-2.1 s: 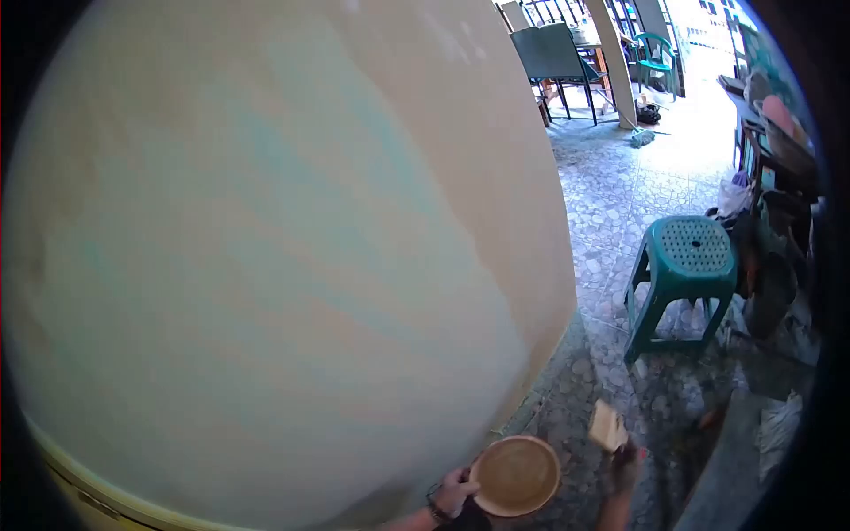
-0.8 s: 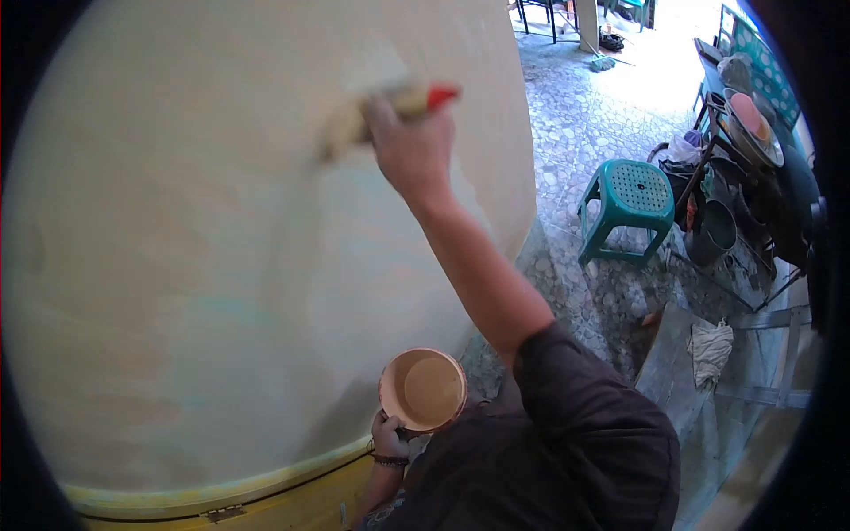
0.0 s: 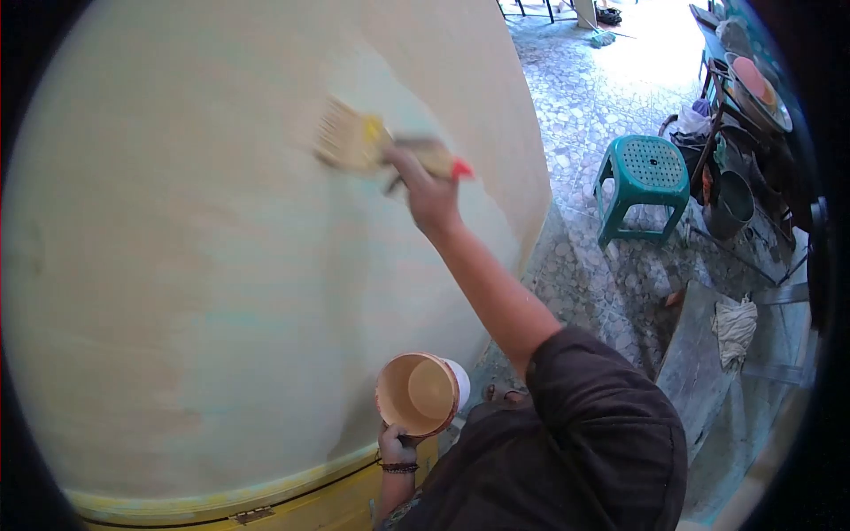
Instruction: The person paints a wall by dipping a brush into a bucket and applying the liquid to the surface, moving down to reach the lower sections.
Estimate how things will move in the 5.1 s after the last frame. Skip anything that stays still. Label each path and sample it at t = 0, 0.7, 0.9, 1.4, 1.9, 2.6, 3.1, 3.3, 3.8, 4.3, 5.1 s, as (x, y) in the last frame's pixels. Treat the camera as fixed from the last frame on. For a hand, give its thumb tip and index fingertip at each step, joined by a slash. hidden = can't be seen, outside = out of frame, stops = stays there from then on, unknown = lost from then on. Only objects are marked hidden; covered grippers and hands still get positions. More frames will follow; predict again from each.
paintbrush with red-tipped handle: (381, 146) (486, 210) (427, 153) (491, 196) (476, 160) (486, 157) (471, 154) (369, 33) (449, 113) (495, 182) (477, 120)
small paint bucket: (420, 394) (429, 381) (431, 377) (428, 371) (438, 367) (438, 372) (435, 370) (437, 369) (440, 369) (445, 368) (443, 380)
left hand: (402, 429)/(400, 408) (408, 413)/(401, 387) (408, 413)/(404, 390) (409, 408)/(405, 386) (416, 400)/(412, 384) (416, 404)/(413, 391) (413, 403)/(411, 384) (414, 402)/(410, 390) (419, 401)/(414, 379) (423, 400)/(419, 378) (425, 411)/(421, 389)
right hand: (398, 150)/(398, 146) (488, 203)/(491, 201) (423, 148)/(429, 142) (489, 191)/(487, 188) (480, 155)/(481, 154) (486, 146)/(485, 145) (472, 147)/(471, 145) (393, 37)/(398, 33) (447, 107)/(452, 109) (495, 178)/(498, 178) (490, 117)/(488, 116)

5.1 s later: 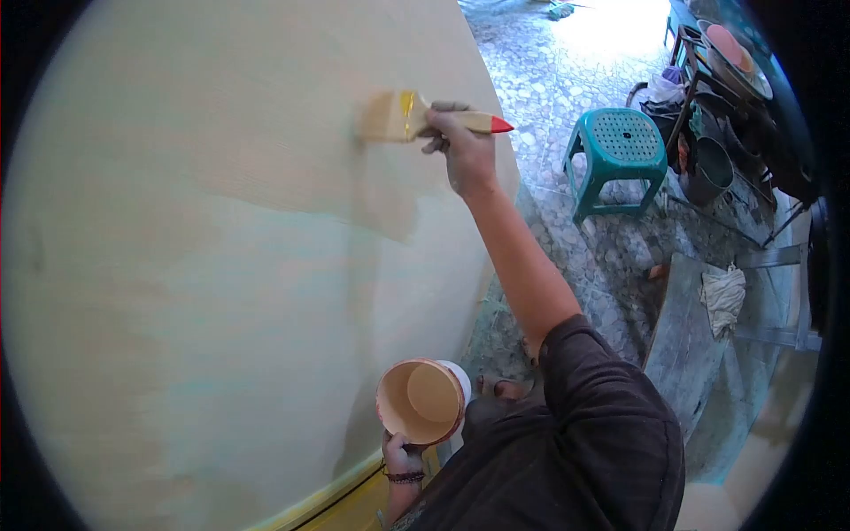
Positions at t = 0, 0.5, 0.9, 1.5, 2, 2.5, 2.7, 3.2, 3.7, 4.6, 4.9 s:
paintbrush with red-tipped handle: (422, 118) (344, 167) (450, 237) (471, 252) (430, 178) (380, 128) (441, 157) (468, 196) (445, 191) (305, 102) (445, 228)
left hand: (408, 436)/(401, 412) (407, 432)/(399, 408) (404, 439)/(395, 412) (405, 437)/(401, 420) (406, 440)/(400, 421) (409, 440)/(403, 421) (406, 437)/(403, 418) (407, 435)/(404, 418) (409, 433)/(404, 411) (415, 442)/(410, 434) (419, 451)/(413, 442)
right hand: (439, 113)/(436, 112) (343, 159)/(348, 158) (448, 229)/(451, 226) (465, 240)/(467, 237) (435, 175)/(436, 172) (392, 133)/(397, 122) (433, 150)/(441, 148) (466, 180)/(470, 180) (454, 188)/(450, 186) (304, 93)/(310, 92) (435, 211)/(439, 205)

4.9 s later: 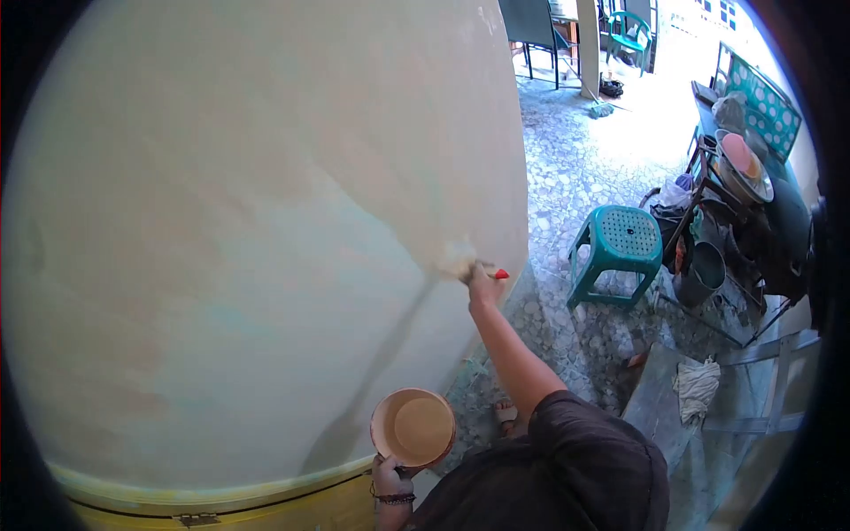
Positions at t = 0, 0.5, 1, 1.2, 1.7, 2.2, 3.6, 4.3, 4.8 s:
paintbrush with red-tipped handle: (469, 271) (480, 248) (458, 218) (474, 243) (498, 235) (505, 273) (467, 405) (438, 443) (454, 440)
small paint bucket: (413, 429) (441, 462) (476, 464) (482, 452) (497, 423) (485, 411) (450, 431) (441, 444) (444, 446)
left hand: (398, 458)/(394, 450) (431, 495)/(419, 480) (472, 498)/(464, 490) (483, 484)/(470, 474) (500, 457)/(483, 447) (482, 452)/(467, 438) (440, 451)/(432, 454) (429, 457)/(422, 457) (433, 463)/(425, 455)
right hand: (465, 254)/(468, 251) (483, 242)/(485, 240) (464, 220)/(464, 216) (473, 239)/(476, 237) (489, 228)/(490, 225) (503, 269)/(503, 267) (462, 412)/(467, 397) (450, 436)/(439, 435) (468, 436)/(456, 440)

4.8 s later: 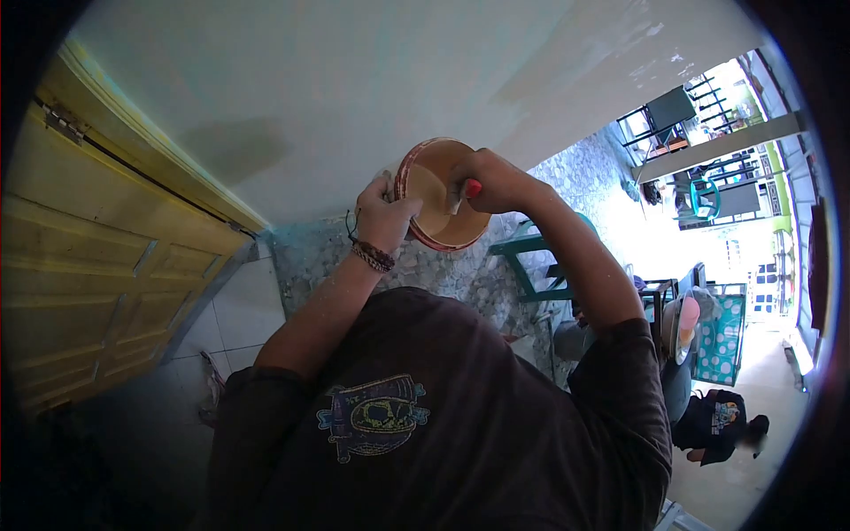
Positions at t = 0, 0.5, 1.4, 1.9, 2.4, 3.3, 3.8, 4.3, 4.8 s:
paintbrush with red-tipped handle: (460, 195) (465, 207) (461, 172) (466, 168) (467, 195) (484, 194) (527, 247) (533, 310) (490, 270)
small paint bucket: (442, 194) (441, 205) (433, 196) (431, 194) (420, 194) (456, 184) (509, 238) (498, 258) (462, 264)
left hand: (413, 203)/(410, 190) (406, 202)/(399, 198) (401, 200)/(394, 194) (415, 196)/(408, 191) (411, 198)/(403, 192) (396, 214)/(393, 201) (431, 251)/(430, 242) (452, 265)/(452, 262) (444, 264)/(446, 261)
right hand: (476, 202)/(460, 197) (476, 214)/(464, 205) (453, 175)/(455, 153) (461, 168)/(460, 145) (479, 194)/(463, 190) (487, 195)/(489, 191) (546, 256)/(539, 254) (543, 323)/(540, 315) (492, 281)/(493, 273)

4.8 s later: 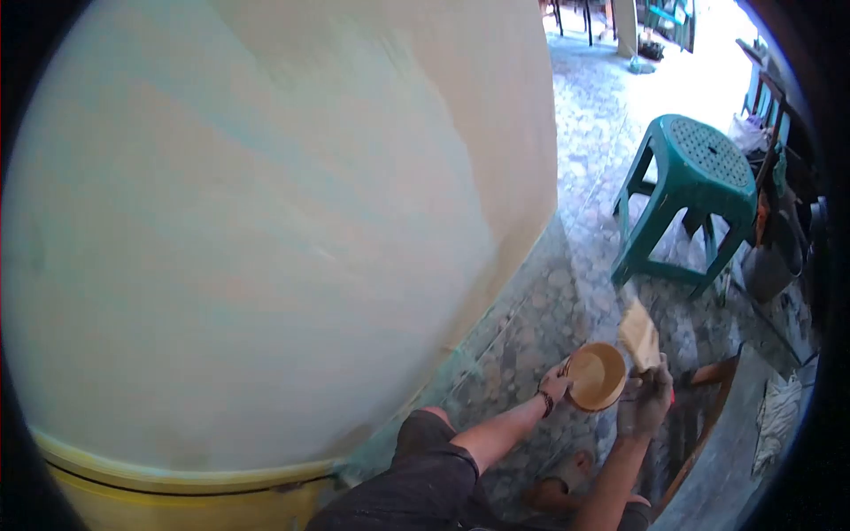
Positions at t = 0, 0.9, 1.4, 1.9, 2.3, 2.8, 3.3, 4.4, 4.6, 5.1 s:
paintbrush with red-tipped handle: (647, 354) (454, 251) (474, 297) (433, 231) (303, 105) (434, 174) (487, 262) (494, 228) (496, 220) (430, 94)
small paint bucket: (594, 377) (577, 387) stops
left hand: (571, 379)/(571, 368) (435, 373)/(439, 384) (417, 375)/(433, 382) (409, 379)/(425, 384) (407, 380)/(422, 383) (409, 380)/(425, 383) stops
right hand: (665, 372)/(657, 356) (459, 230)/(460, 224) (473, 270)/(475, 267) (451, 232)/(448, 226) (345, 103)/(353, 99) (444, 163)/(466, 148) (492, 232)/(498, 230) (445, 26)/(440, 30) (505, 208)/(507, 206) (455, 90)/(449, 89)

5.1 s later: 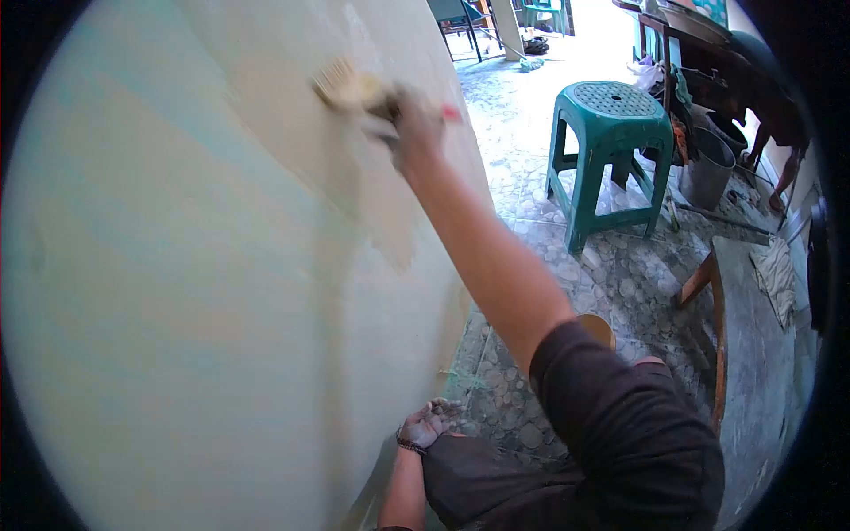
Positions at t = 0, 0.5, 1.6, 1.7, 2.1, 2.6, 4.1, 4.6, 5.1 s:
paintbrush with red-tipped handle: (376, 98) hidden (404, 233) (341, 150) (438, 285) (441, 276) (367, 86) (389, 103) (409, 119)
left hand: (427, 404)/(445, 402) (437, 395)/(455, 394) (450, 389)/(467, 389) (448, 388)/(467, 387) (442, 390)/(463, 388) (437, 395)/(456, 392) (436, 399)/(451, 395) stops
right hand: (399, 88)/(391, 92) outside (402, 219)/(416, 213) (358, 120)/(354, 130) (438, 275)/(439, 276) (441, 269)/(445, 264) (391, 76)/(385, 80) outside (417, 107)/(418, 107)

